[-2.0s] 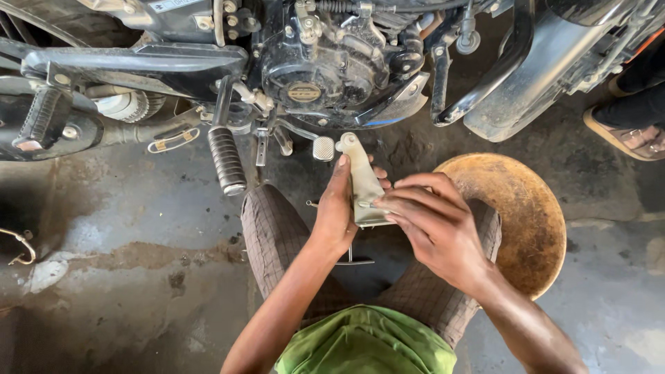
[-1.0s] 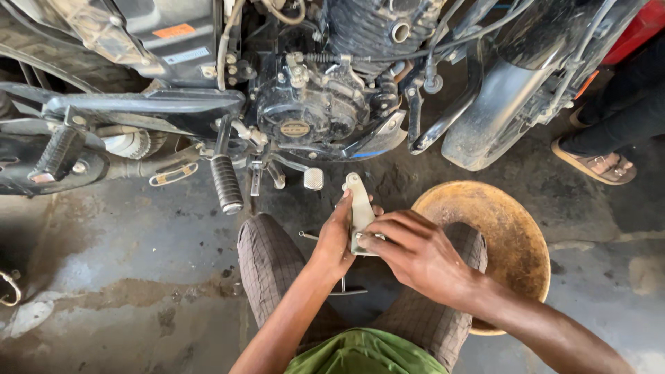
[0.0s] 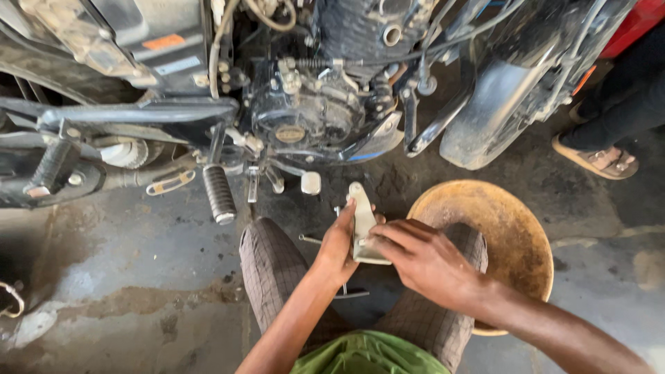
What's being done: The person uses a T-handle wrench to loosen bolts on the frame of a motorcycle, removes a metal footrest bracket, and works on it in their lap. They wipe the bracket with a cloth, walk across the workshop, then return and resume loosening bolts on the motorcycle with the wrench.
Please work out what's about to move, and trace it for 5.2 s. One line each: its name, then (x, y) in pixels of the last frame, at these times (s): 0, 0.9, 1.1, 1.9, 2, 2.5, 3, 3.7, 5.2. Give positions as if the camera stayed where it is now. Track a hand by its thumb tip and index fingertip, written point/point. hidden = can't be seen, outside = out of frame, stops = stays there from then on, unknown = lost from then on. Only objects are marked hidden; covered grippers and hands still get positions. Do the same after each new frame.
pale metal bracket: (364, 222) (368, 228) (367, 227) (375, 232) (376, 234) (376, 237) (379, 240) (371, 232) (351, 231)
small steel bolt: (363, 243) (366, 245) (364, 247) (370, 254) (373, 255) (374, 258) (377, 258) hidden hidden
left hand: (351, 203)/(374, 209) (354, 204)/(377, 212) (355, 206)/(378, 213) (366, 215)/(385, 222) (368, 216)/(384, 221) (368, 220)/(384, 225) (372, 219)/(388, 227) (362, 209)/(378, 217) (341, 207)/(358, 213)
right hand: (398, 262)/(375, 243) (401, 258)/(379, 238) (399, 262)/(376, 239) (380, 264)/(389, 247) (375, 264)/(387, 243) (377, 270)/(389, 249) (398, 271)/(391, 250) (393, 259)/(377, 228) (361, 255)/(352, 235)

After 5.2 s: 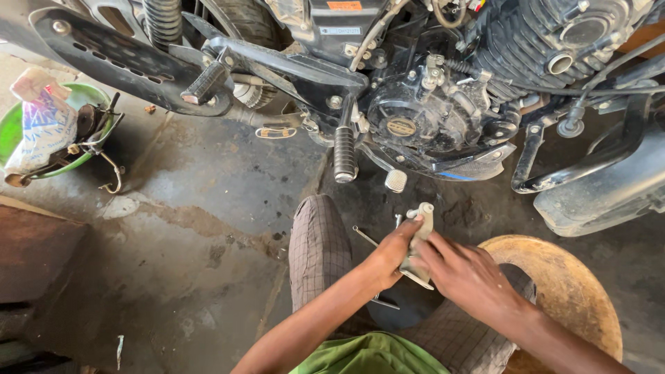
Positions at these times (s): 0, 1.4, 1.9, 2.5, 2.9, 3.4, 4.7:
left hand: (417, 217)/(431, 231) (399, 209)/(400, 216) unknown

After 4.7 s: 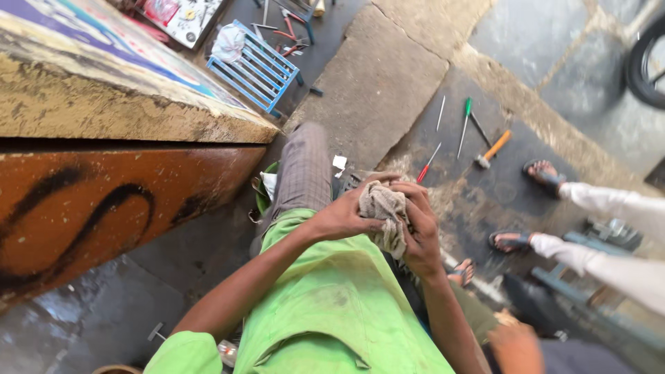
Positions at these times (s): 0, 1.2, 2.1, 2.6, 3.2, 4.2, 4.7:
dirty beige cloth: (384, 214) (298, 97) outside outside outside hidden hidden
left hand: (386, 227)/(393, 171) (300, 96)/(293, 101) outside outside outside outside outside
right hand: (391, 216)/(389, 196) (315, 61)/(319, 62) outside outside outside outside outside

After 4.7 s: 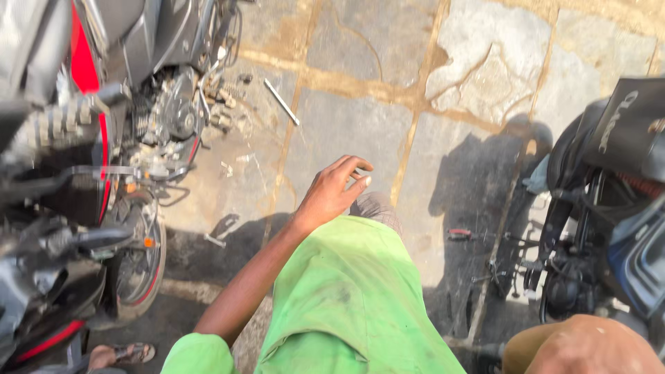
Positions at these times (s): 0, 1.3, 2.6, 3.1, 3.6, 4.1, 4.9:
T-handle socket wrench: hidden hidden hidden outside outside (378, 168) outside
left hand: (367, 184)/(367, 171) outside outside outside outside (448, 152)/(448, 162) outside
right hand: outside outside outside outside outside (377, 137)/(376, 145) outside

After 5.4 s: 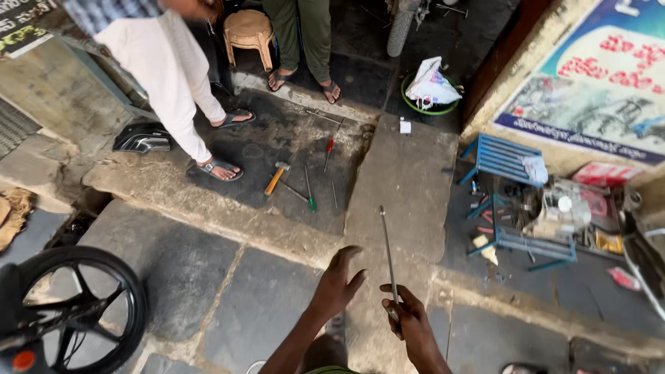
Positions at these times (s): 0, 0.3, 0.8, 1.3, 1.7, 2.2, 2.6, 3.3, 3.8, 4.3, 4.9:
T-handle socket wrench: (390, 265) (414, 181) (441, 79) (475, 9) outside outside outside outside outside outside outside
left hand: (367, 273)/(360, 248) (395, 184)/(390, 168) (417, 77)/(413, 65) (447, 4)/(444, 1) outside outside outside outside outside outside outside
right hand: (386, 301)/(382, 291) (408, 212)/(404, 205) (438, 98)/(434, 97) (470, 20)/(466, 24) outside outside outside outside outside outside outside

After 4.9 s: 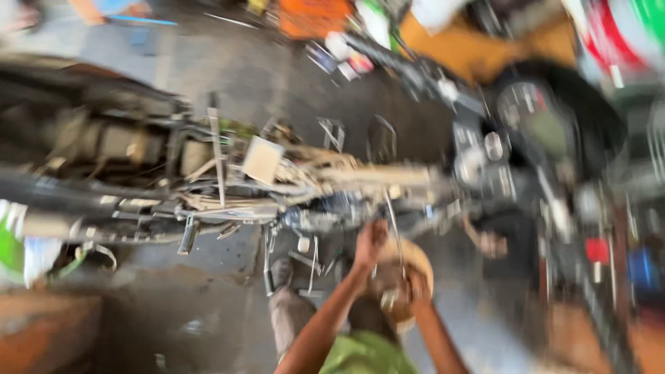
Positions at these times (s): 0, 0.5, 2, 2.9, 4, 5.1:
T-handle socket wrench: (396, 237) (405, 238) (409, 241) (399, 238) stops
left hand: (391, 227)/(391, 215) (354, 174)/(356, 171) (421, 248)/(405, 231) (409, 256)/(411, 251) (400, 217)/(407, 224) (401, 217)/(397, 226)
right hand: (405, 254)/(391, 254) (411, 246)/(402, 253) (421, 253)/(415, 255) (403, 248)/(394, 257) (396, 286)/(395, 286) (388, 263)/(388, 263)

